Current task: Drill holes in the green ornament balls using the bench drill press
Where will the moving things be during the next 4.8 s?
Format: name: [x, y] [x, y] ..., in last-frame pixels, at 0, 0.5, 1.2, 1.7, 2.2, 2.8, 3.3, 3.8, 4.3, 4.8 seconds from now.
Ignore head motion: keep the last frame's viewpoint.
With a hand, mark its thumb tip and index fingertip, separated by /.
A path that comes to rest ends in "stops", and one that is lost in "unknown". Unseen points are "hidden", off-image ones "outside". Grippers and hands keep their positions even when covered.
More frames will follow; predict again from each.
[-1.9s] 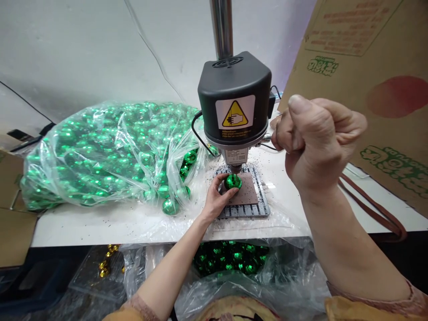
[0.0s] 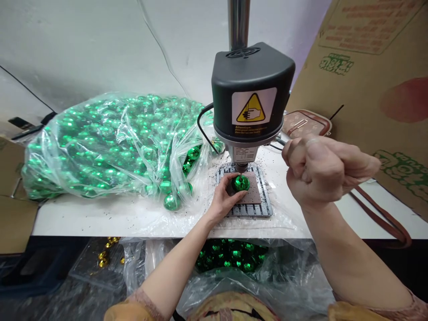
drill press feed lever: [284, 141] [280, 147] [284, 132] [281, 133] [284, 133] [285, 134] [286, 135] [285, 135] [282, 142] [281, 145]
green ornament ball: hidden hidden hidden hidden [199, 158] [231, 175] [239, 180] [241, 183] stops
left hand: [247, 191]/[239, 176] [247, 191]/[239, 176] [245, 194]/[235, 182] [207, 186]/[213, 179] [206, 158]/[200, 148] [231, 176]/[227, 167] [241, 186]/[234, 171] [246, 191]/[238, 175] stops
right hand: [301, 144]/[318, 178] [291, 165]/[313, 186] [305, 82]/[315, 133] [314, 83]/[323, 134] [310, 88]/[316, 138] [316, 87]/[319, 140] [315, 87]/[320, 140] [315, 95]/[321, 146] [303, 142]/[319, 173] [290, 161]/[312, 187]

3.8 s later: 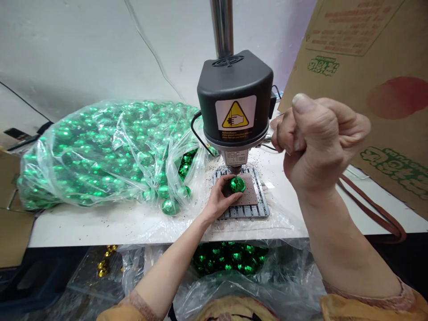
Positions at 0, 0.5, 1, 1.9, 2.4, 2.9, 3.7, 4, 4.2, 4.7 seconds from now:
drill press feed lever: [271, 139] [270, 146] [270, 148] [268, 138] [268, 136] [269, 138] [270, 137] [269, 144] [269, 145] [269, 148]
green ornament ball: hidden hidden hidden hidden [195, 167] [222, 182] [238, 185] stops
left hand: [243, 193]/[234, 178] [243, 193]/[234, 178] [242, 193]/[233, 178] [188, 183]/[198, 175] [197, 167]/[196, 158] [221, 181]/[218, 173] [242, 191]/[235, 177] stops
right hand: [293, 101]/[304, 149] [288, 145]/[306, 174] [278, 163]/[301, 187] [294, 84]/[303, 134] [294, 83]/[303, 134] [296, 83]/[302, 133] [300, 82]/[308, 136] [297, 127]/[310, 165] [294, 144]/[306, 175] [281, 165]/[308, 183]

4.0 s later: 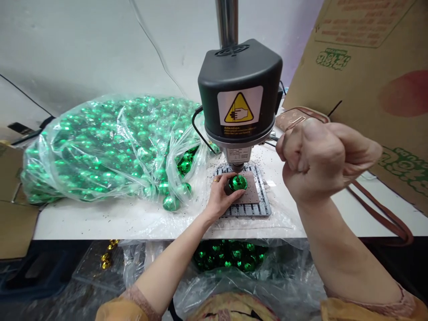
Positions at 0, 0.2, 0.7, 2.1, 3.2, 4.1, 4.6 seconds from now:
green ornament ball: hidden hidden hidden hidden [230, 178] [238, 183] [238, 184]
left hand: [243, 189]/[237, 176] [243, 190]/[237, 176] [243, 189]/[237, 176] [187, 172]/[194, 165] [232, 181]/[227, 170] [244, 191]/[237, 176] [244, 191]/[237, 176]
right hand: [307, 122]/[319, 164] [302, 141]/[313, 174] [286, 163]/[314, 184] [307, 83]/[311, 137] [308, 84]/[311, 140] [304, 101]/[313, 151] [302, 147]/[315, 174]

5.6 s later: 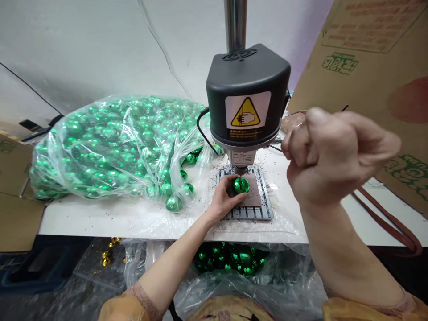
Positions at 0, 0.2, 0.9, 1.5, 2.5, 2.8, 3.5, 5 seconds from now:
green ornament ball: [241, 186] [234, 197] hidden hidden hidden hidden hidden hidden
green ornament ball: hidden hidden [181, 178] [181, 178] [214, 180] [224, 184] [238, 180] [240, 186]
left hand: [248, 193]/[238, 177] [244, 202]/[231, 189] [172, 207]/[189, 188] [182, 198]/[189, 196] [207, 172]/[210, 168] [224, 180]/[220, 172] [240, 184]/[231, 172] [247, 194]/[239, 179]
right hand: [306, 118]/[317, 164] [308, 86]/[317, 139] [319, 91]/[318, 143] [314, 97]/[308, 147] [316, 100]/[308, 149] [314, 102]/[311, 152] [317, 99]/[316, 152] [311, 139]/[320, 176]

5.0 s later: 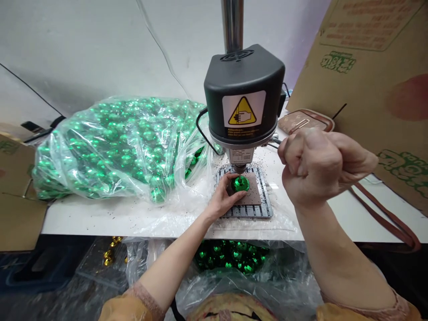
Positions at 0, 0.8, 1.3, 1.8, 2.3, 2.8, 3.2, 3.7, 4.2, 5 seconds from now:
green ornament ball: hidden hidden hidden hidden hidden [204, 164] [218, 176] [232, 179] [238, 180] [241, 185]
left hand: [246, 192]/[238, 177] [246, 191]/[237, 177] [247, 190]/[237, 177] [255, 273]/[252, 245] [192, 162]/[196, 157] [206, 165]/[202, 155] [218, 172]/[211, 169] [233, 180]/[227, 172] [239, 183]/[231, 172] [245, 193]/[238, 177]
right hand: [305, 135]/[315, 172] [287, 164]/[313, 187] [300, 107]/[307, 152] [306, 91]/[306, 140] [313, 93]/[307, 145] [313, 97]/[303, 148] [314, 97]/[305, 151] [312, 100]/[312, 151] [313, 99]/[310, 150] [307, 126]/[313, 168]

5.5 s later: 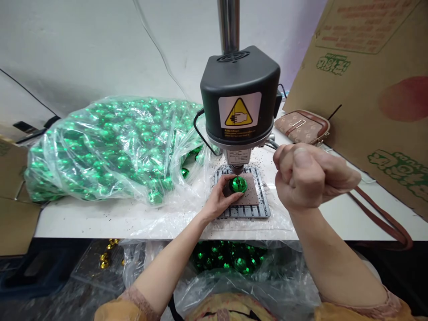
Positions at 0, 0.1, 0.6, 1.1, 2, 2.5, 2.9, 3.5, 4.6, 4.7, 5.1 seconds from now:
green ornament ball: [239, 185] [239, 185] [238, 185] [245, 256] hidden hidden hidden hidden hidden hidden hidden
green ornament ball: hidden hidden hidden hidden [185, 166] [219, 185] [229, 183] [237, 184] stops
left hand: [242, 193]/[236, 178] [242, 193]/[237, 178] [243, 193]/[236, 178] [247, 279]/[253, 264] [193, 168]/[190, 158] [225, 187]/[220, 173] [234, 188]/[228, 175] [244, 191]/[237, 176] stops
right hand: [292, 155]/[315, 182] [290, 159]/[312, 184] [295, 147]/[306, 181] [303, 89]/[309, 138] [300, 97]/[300, 143] [307, 92]/[306, 146] [304, 95]/[307, 147] [312, 90]/[304, 143] [289, 158]/[312, 184] [288, 159]/[310, 185] [282, 170]/[301, 190]

